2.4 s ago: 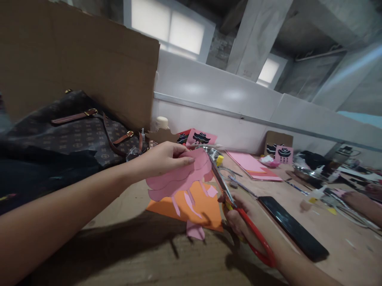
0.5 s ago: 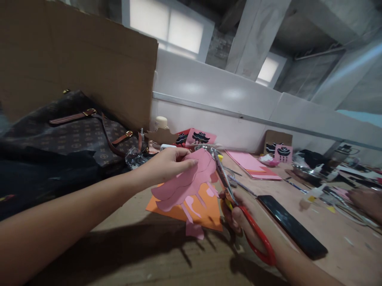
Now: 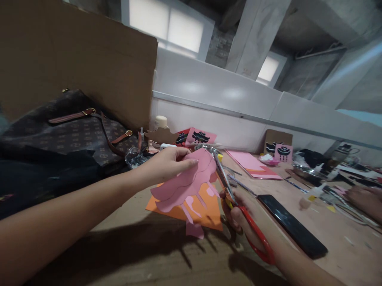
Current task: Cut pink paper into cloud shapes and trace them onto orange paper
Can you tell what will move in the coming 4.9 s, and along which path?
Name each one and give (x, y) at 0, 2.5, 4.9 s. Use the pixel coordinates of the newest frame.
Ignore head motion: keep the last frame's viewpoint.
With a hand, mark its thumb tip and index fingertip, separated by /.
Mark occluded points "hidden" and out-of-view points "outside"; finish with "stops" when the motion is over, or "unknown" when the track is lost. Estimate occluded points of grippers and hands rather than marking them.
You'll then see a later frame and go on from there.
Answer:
pink paper cloud cutout: (186, 180) (212, 154) (147, 45)
red and yellow handled scissors: (235, 203) (252, 169) hidden
left hand: (198, 162)/(182, 167) (206, 135)/(226, 136) (171, 69)/(162, 95)
right hand: (232, 207)/(220, 196) (248, 164)/(235, 165) unknown

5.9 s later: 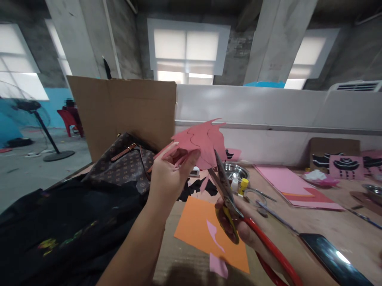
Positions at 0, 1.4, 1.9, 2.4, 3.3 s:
pink paper cloud cutout: (200, 143) (207, 163) (204, 159) (214, 152) (247, 168)
red and yellow handled scissors: (235, 211) hidden hidden hidden (285, 188)
left hand: (200, 151)/(196, 158) (227, 172)/(234, 182) (223, 169)/(228, 177) (221, 169)/(219, 178) (233, 180)/(227, 185)

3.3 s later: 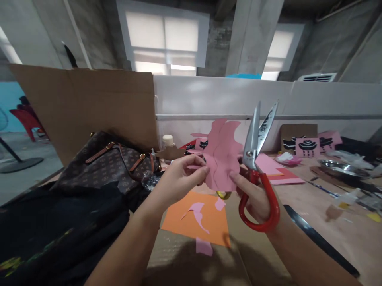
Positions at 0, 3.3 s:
red and yellow handled scissors: (254, 168) (215, 193)
left hand: (209, 167)/(205, 172) (188, 156)/(184, 154)
right hand: (230, 171)/(230, 168) (216, 200)/(208, 190)

